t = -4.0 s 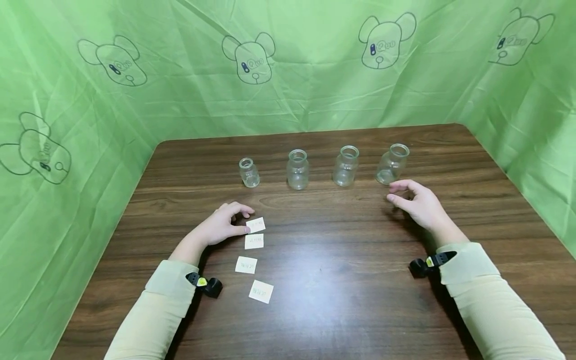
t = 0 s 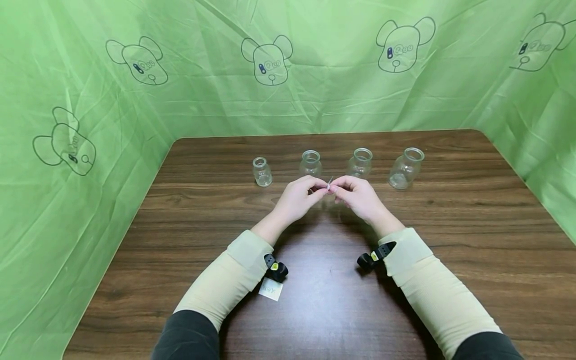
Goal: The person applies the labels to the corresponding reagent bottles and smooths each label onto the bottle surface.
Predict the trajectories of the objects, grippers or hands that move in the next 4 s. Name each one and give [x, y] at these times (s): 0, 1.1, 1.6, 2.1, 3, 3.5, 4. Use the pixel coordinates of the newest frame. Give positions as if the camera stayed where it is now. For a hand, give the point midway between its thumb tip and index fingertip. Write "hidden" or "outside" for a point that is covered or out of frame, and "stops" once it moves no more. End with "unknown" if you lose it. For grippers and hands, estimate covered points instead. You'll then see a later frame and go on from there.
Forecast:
white adhesive label: [328, 185] [326, 192] [323, 191] [311, 194] [281, 190] [273, 190] [274, 188]
curled label backing paper: hidden hidden [331, 191] [341, 196] [397, 199] [408, 206] [405, 207]
left hand: [328, 189] [325, 194] [314, 193] [300, 194] [269, 190] [260, 190] [261, 189]
right hand: [329, 189] [328, 196] [339, 195] [352, 197] [410, 202] [424, 208] [408, 199]

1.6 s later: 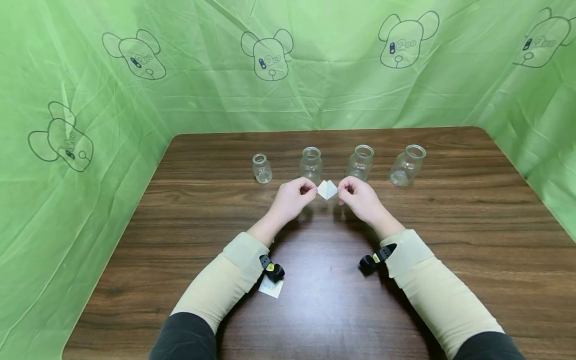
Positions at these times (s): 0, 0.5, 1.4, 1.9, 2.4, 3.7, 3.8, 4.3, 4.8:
white adhesive label: [324, 189] [312, 191] [281, 187] [273, 187] [274, 185] [278, 183] [277, 184] [276, 183] [282, 184]
curled label backing paper: [332, 189] [342, 194] [398, 197] [409, 204] stops
left hand: [315, 191] [300, 192] [269, 187] [260, 188] [261, 186] [264, 185] [264, 184] [263, 184] [270, 185]
right hand: [339, 193] [353, 195] [411, 200] [425, 206] [409, 197] [352, 182] [344, 181] [321, 182] [295, 186]

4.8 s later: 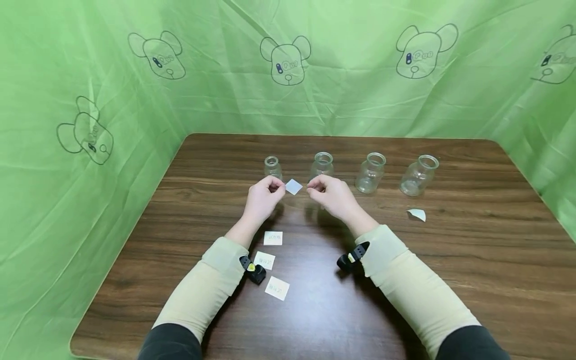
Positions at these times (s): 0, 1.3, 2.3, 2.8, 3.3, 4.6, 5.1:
white adhesive label: [293, 187] [276, 185] [271, 180] [271, 180] [272, 180] [273, 186] [273, 187]
left hand: [281, 188] [267, 183] [262, 179] stops
right hand: [306, 189] [282, 185] [277, 182] [277, 181] [278, 180] stops

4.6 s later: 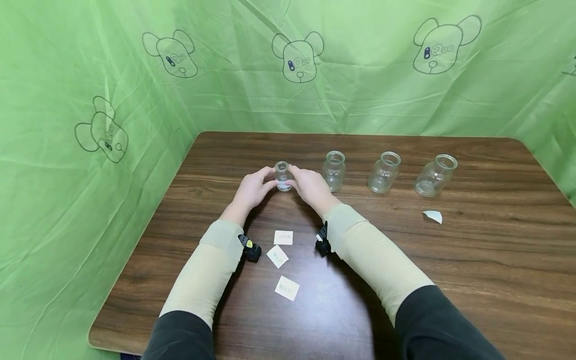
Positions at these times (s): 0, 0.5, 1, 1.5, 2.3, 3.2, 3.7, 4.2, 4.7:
white adhesive label: [284, 237] [284, 237] [284, 237] [284, 237] [284, 237] [284, 237] [284, 237] [284, 228] [285, 225]
left hand: [276, 177] [272, 179] [276, 182] [276, 181] [276, 179] [281, 209] [284, 224] stops
right hand: [285, 175] [287, 176] [286, 181] [286, 179] [289, 175] [302, 194] [319, 194] [337, 192] [351, 190]

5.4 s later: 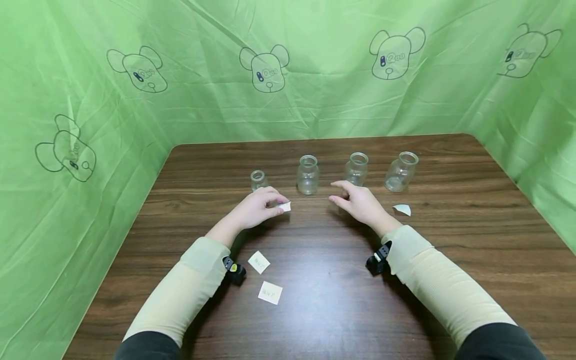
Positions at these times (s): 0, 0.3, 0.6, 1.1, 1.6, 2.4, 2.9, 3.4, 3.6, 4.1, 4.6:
white adhesive label: [284, 207] [297, 202] [311, 196] [322, 195] [328, 190] [328, 194] [323, 193] [308, 192] [305, 193] stops
curled label backing paper: hidden hidden hidden hidden hidden hidden [332, 193] [351, 195] [367, 201] [398, 214] [414, 225]
left hand: [284, 207] [296, 201] [311, 196] [322, 196] [327, 194] [327, 194] [314, 194] [299, 192] [295, 192] stops
right hand: [330, 191] [327, 198] [324, 198] [323, 197] [327, 195] [328, 197] [338, 195] [361, 197] [377, 202] [409, 216] [430, 226]

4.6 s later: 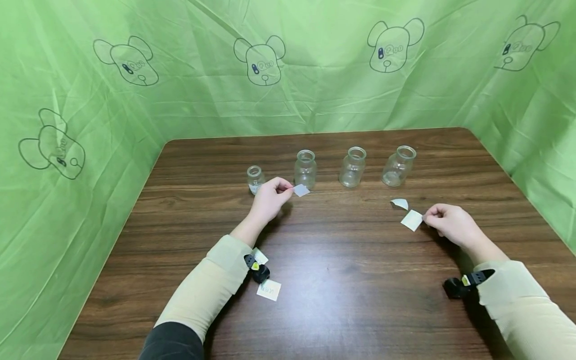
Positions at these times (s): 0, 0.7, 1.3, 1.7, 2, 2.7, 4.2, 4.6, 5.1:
left hand: [290, 190] [291, 189] [299, 190] [305, 192] [308, 194] [299, 186] [294, 180] [298, 168] [295, 175]
right hand: [428, 220] [395, 202] [326, 194] [313, 189] [312, 188] [313, 188] [315, 180] [308, 168] [310, 170]

